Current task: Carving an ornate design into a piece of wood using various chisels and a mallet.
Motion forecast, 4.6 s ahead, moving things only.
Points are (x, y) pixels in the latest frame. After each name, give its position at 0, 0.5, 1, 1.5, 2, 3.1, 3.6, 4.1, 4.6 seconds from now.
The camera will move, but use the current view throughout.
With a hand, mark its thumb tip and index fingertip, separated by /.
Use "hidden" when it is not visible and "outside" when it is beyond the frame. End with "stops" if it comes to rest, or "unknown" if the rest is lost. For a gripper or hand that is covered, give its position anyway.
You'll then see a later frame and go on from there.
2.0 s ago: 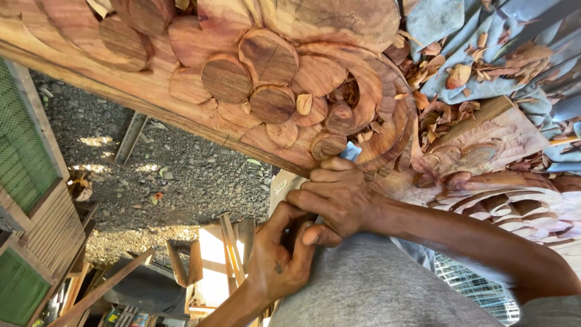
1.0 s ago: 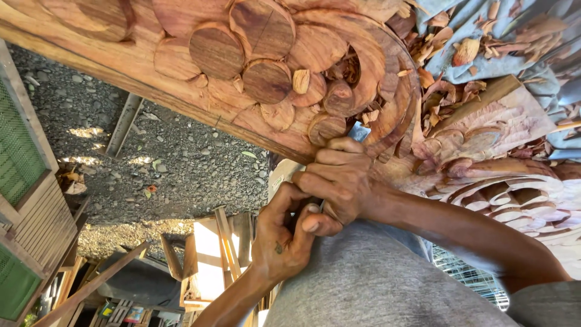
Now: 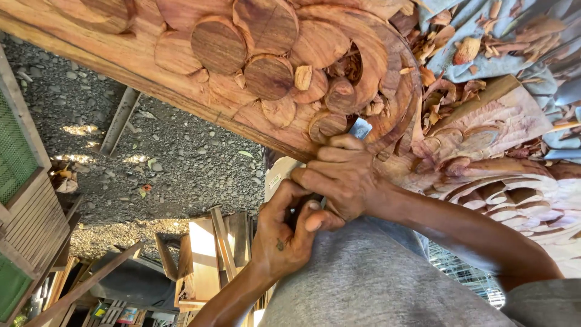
narrow chisel with dark wooden handle: (325, 179) (331, 161) (195, 192) (278, 199) (308, 203) (314, 180) (312, 181) (310, 183) (315, 172)
left hand: (315, 203)/(315, 199) (319, 189)/(324, 179) (198, 225)/(184, 197) (262, 231)/(263, 199) (303, 227)/(308, 216) (302, 207)/(307, 199) (299, 205)/(304, 196) (301, 205)/(305, 195) (304, 198)/(311, 188)
right hand: (307, 231)/(299, 177) (321, 212)/(308, 163) (327, 153)/(355, 110) (325, 188)/(341, 153) (316, 253)/(277, 185) (310, 242)/(288, 171) (305, 244)/(284, 175) (305, 237)/(286, 170) (309, 229)/(289, 165)

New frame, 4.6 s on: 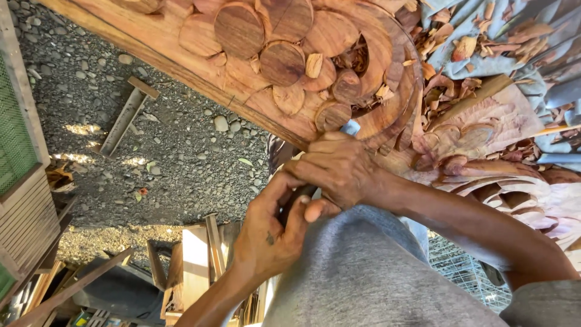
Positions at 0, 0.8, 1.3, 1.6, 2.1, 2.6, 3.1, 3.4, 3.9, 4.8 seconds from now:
narrow chisel with dark wooden handle: (315, 177) (514, 175) (555, 159) (534, 209) (464, 241) (498, 213) (370, 142) (381, 136) (379, 126) (381, 81)
left hand: (305, 201)/(311, 192) (412, 128)/(435, 69) (420, 133)/(449, 87) (450, 128)/(472, 44) (458, 119)/(498, 52) (477, 129)/(503, 63) (362, 186)/(363, 151) (375, 167)/(378, 153) (369, 158)/(374, 156) (372, 116)/(380, 115)
right hand: (309, 228)/(292, 171) (549, 159)/(503, 138) outside/(536, 132) outside/(517, 175) (516, 245)/(457, 206) (552, 208)/(493, 184) (350, 181)/(331, 130) (365, 182)/(340, 126) (357, 156)/(365, 139) (362, 112)/(369, 93)

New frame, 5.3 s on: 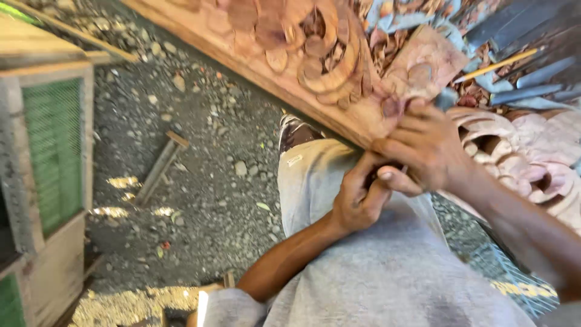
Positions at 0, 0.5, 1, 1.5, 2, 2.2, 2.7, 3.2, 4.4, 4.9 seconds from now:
narrow chisel with dark wooden handle: (406, 142) (454, 183) (462, 207) (479, 217) (519, 191) (512, 178) (515, 169) (532, 140) hidden hidden
left hand: (378, 171)/(383, 159) (363, 126)/(368, 105) (376, 109)/(405, 57) (387, 152)/(421, 125) (203, 91)/(166, 58) (262, 93)/(231, 57) (278, 73)/(270, 41) (291, 61)/(282, 34) (283, 58)/(274, 30) (253, 130)/(240, 107)
right hand: (379, 168)/(377, 147) (464, 165)/(444, 169) (489, 203)/(450, 201) (511, 218)/(469, 210) (506, 180)/(512, 183) (494, 165)/(506, 166) (503, 164)/(516, 164) (524, 129)/(533, 130) (486, 154)/(530, 151) (477, 143)/(520, 132)

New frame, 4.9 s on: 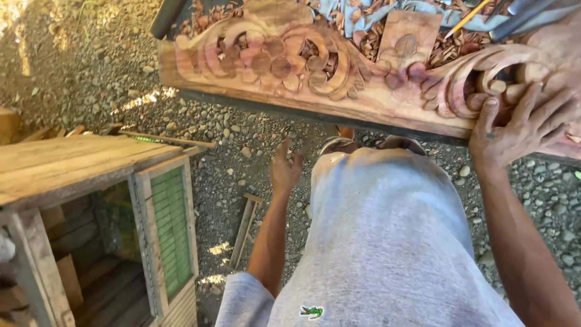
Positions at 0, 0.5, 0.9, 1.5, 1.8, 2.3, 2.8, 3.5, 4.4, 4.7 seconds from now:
left hand: (299, 153)/(287, 139) (313, 216)/(312, 215) (316, 83)/(312, 51) (307, 115)/(307, 84) (189, 83)/(167, 74) (279, 43)/(265, 7) (187, 88)/(179, 66) (274, 104)/(252, 83) (446, 178)/(448, 140) (403, 162)/(408, 137)
right hand: (491, 103)/(538, 79) (493, 96)/(540, 75) (518, 108)/(560, 85) (553, 119)/(534, 119) (551, 108)/(533, 103) (544, 106)/outside (530, 104)/(578, 84) (392, 161)/(418, 128) (469, 184)/(510, 166) (451, 174)/(503, 154)

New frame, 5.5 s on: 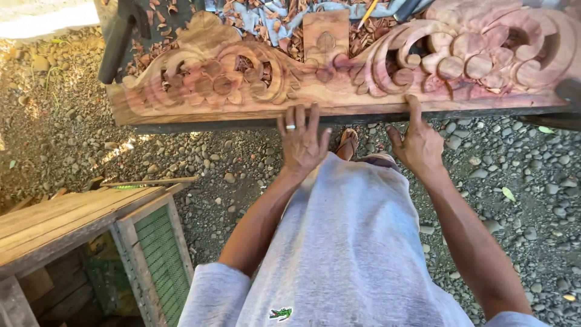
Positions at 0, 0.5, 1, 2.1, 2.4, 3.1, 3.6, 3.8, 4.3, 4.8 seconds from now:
left hand: (332, 128)/(317, 103) (324, 128)/(301, 102) (326, 130)/(307, 105) (332, 140)/(326, 110) (282, 139)/(273, 112) (252, 133)/(248, 115) (229, 123)/(224, 111) (230, 123)/(226, 112) (326, 127)/(328, 100) (327, 136)/(327, 107)
right hand: (388, 129)/(411, 96) (382, 127)/(410, 94) (380, 127)/(409, 94) (353, 136)/(367, 105) (334, 135)/(360, 104) (306, 129)/(333, 107) (318, 126)/(349, 101) (313, 128)/(344, 103) (334, 125)/(338, 115) (445, 70)/(448, 62)

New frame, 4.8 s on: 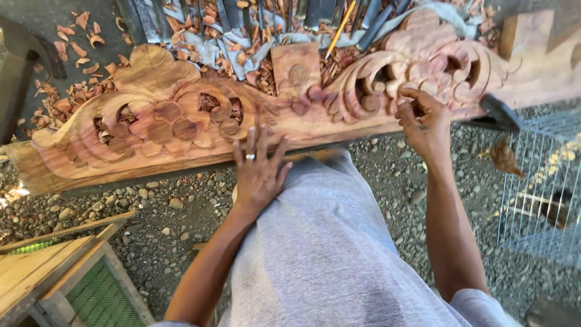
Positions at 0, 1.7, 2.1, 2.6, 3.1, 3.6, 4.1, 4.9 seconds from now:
wide chisel with pale wooden handle: hidden (348, 60) (302, 186) (303, 178) (305, 179) (306, 177) (305, 177) (304, 171)
left hand: (292, 167)/(289, 138) (222, 193)/(218, 172) (309, 211)/(296, 194) (314, 201)/(304, 188) (313, 201)/(304, 192) (313, 197)/(304, 185) stops
right hand: (401, 102)/(401, 92) (340, 91)/(324, 75) (312, 195)/(291, 189) (302, 187)/(303, 179) (298, 182)/(303, 177) (303, 186)/(307, 176) (299, 181)/(305, 175) (295, 177)/(303, 172)

